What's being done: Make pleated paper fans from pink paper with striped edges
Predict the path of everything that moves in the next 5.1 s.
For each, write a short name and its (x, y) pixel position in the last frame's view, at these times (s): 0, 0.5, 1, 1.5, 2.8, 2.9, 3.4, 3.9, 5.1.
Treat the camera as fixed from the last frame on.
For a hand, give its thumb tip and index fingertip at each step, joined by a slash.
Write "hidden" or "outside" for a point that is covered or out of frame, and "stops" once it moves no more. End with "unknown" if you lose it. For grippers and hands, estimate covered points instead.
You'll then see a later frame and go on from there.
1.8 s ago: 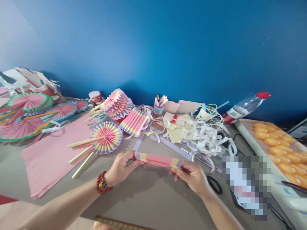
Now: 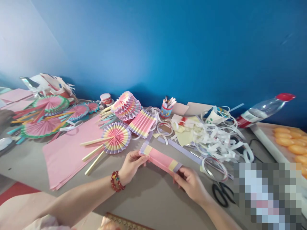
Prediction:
pleated pink paper with striped edges and a wide flap: (160, 159) (163, 155) (164, 155) (165, 153) (166, 149) (167, 148) (167, 148) (169, 151) (169, 151)
left hand: (150, 156)/(148, 161) (146, 151)/(143, 155) (147, 152)/(145, 153) (146, 150)/(146, 152) (146, 149)/(147, 154) (147, 149)/(147, 155) (149, 152)/(149, 156) (148, 153)/(149, 149) (152, 155)/(152, 157)
right hand: (170, 173)/(174, 181) (177, 165)/(179, 171) (180, 163)/(182, 170) (182, 160)/(182, 167) (183, 158)/(182, 165) (184, 158)/(182, 164) (185, 157)/(179, 159) (183, 160)/(179, 153) (189, 159)/(187, 161)

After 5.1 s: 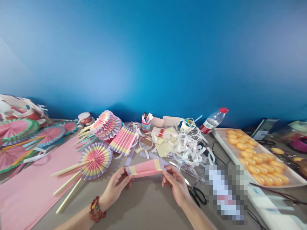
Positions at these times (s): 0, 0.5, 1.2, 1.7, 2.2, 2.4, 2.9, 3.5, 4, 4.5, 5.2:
pleated pink paper with striped edges and a wide flap: (145, 168) (144, 171) (141, 177) (139, 172) (143, 175) (141, 173) (139, 178) outside stops
left hand: (132, 174)/(133, 176) (133, 177)/(132, 181) (134, 178)/(134, 180) (131, 171)/(133, 175) (138, 185)/(135, 188) (135, 179)/(134, 182) (135, 192)/(132, 194) (90, 161)/(97, 162) (145, 211)/(144, 204) (146, 197)/(147, 199) (144, 192)/(147, 194)
right hand: (165, 171)/(165, 172) (162, 176)/(160, 175) (158, 179)/(155, 177) (159, 175)/(160, 185) (166, 169)/(166, 175) (166, 171)/(166, 175) (169, 172)/(165, 171) (162, 174)/(158, 176) (154, 184)/(152, 183) (153, 183)/(151, 185) (153, 184)/(152, 188)

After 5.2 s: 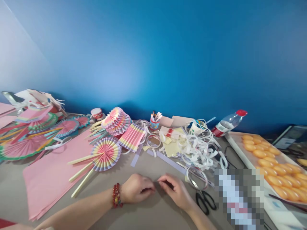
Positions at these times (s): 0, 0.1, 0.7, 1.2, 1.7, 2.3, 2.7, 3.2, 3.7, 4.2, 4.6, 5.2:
pleated pink paper with striped edges: (132, 137) (132, 137) (134, 136) (162, 161) (164, 178) (155, 179) (153, 180) (153, 179) (153, 182) (154, 181) (155, 180) (154, 177)
left hand: (151, 190)/(154, 192) (145, 173)/(149, 173) (133, 151)/(137, 147) (141, 179)/(150, 173) (144, 172)/(147, 159) (148, 176)/(151, 175) (151, 187)/(151, 180) (149, 181)/(151, 180) (149, 185)/(151, 183) (145, 181)/(151, 181) (152, 195)/(155, 180) (151, 183)/(150, 180)
right hand: (160, 182)/(159, 187) (160, 183)/(159, 188) (160, 183)/(159, 188) (165, 193)/(160, 177) (168, 188)/(163, 184) (156, 184)/(152, 183) (152, 182)/(151, 179) (154, 180)/(153, 179) (153, 182)/(153, 178) (153, 189)/(153, 178) (157, 184)/(157, 180) (163, 184)/(162, 164)

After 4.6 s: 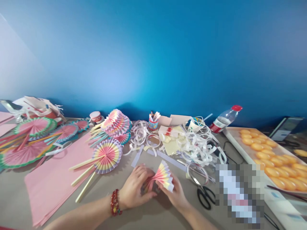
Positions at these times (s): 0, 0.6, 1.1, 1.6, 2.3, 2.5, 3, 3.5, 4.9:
pleated pink paper with striped edges: (156, 178) (154, 175) (152, 175) (152, 183) (147, 185) (146, 185) (147, 183) (152, 174) (156, 167)
left hand: (154, 194)/(156, 179) (153, 182)/(151, 179) (148, 177)/(150, 177) (151, 189)/(155, 185) (152, 185)/(150, 186) (154, 186)/(151, 182) (152, 186)/(153, 181) (154, 192)/(150, 168) (145, 170)/(145, 171)
right hand: (158, 182)/(158, 179) (164, 182)/(162, 162) (166, 186)/(163, 158) (164, 180)/(162, 171) (159, 181)/(159, 180) (157, 182)/(159, 183) (160, 182)/(162, 183) (170, 169)/(169, 170) (172, 165)/(171, 165)

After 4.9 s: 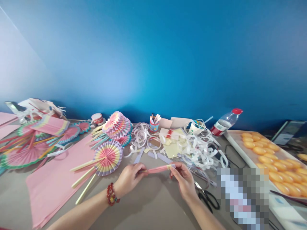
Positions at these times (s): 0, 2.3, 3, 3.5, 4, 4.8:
pleated pink paper with striped edges and a wide flap: (50, 125) hidden (175, 179) (176, 179) (175, 188) (173, 190)
pleated pink paper with striped edges: (156, 170) (138, 137) stops
right hand: (173, 168)/(172, 167) (161, 176)/(157, 177) (175, 179)/(168, 170) (172, 181)/(166, 176) (164, 182)/(162, 178) (170, 188)/(168, 187)

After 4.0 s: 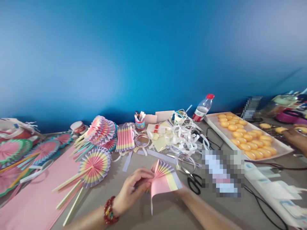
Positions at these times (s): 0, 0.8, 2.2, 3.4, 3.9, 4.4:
pleated pink paper with striped edges and a wide flap: (158, 181) (155, 184) (145, 183) (147, 177) (147, 176) (150, 165)
left hand: (148, 182)/(153, 179) (143, 174)/(149, 178) (127, 163)/(142, 156) (151, 183)/(152, 182) (150, 181)/(149, 185) (146, 176)/(146, 175)
right hand: (153, 177)/(152, 173) (157, 181)/(156, 180) (158, 183)/(155, 175) (156, 170)/(155, 168) (158, 168)/(159, 168) (166, 157)/(166, 158)

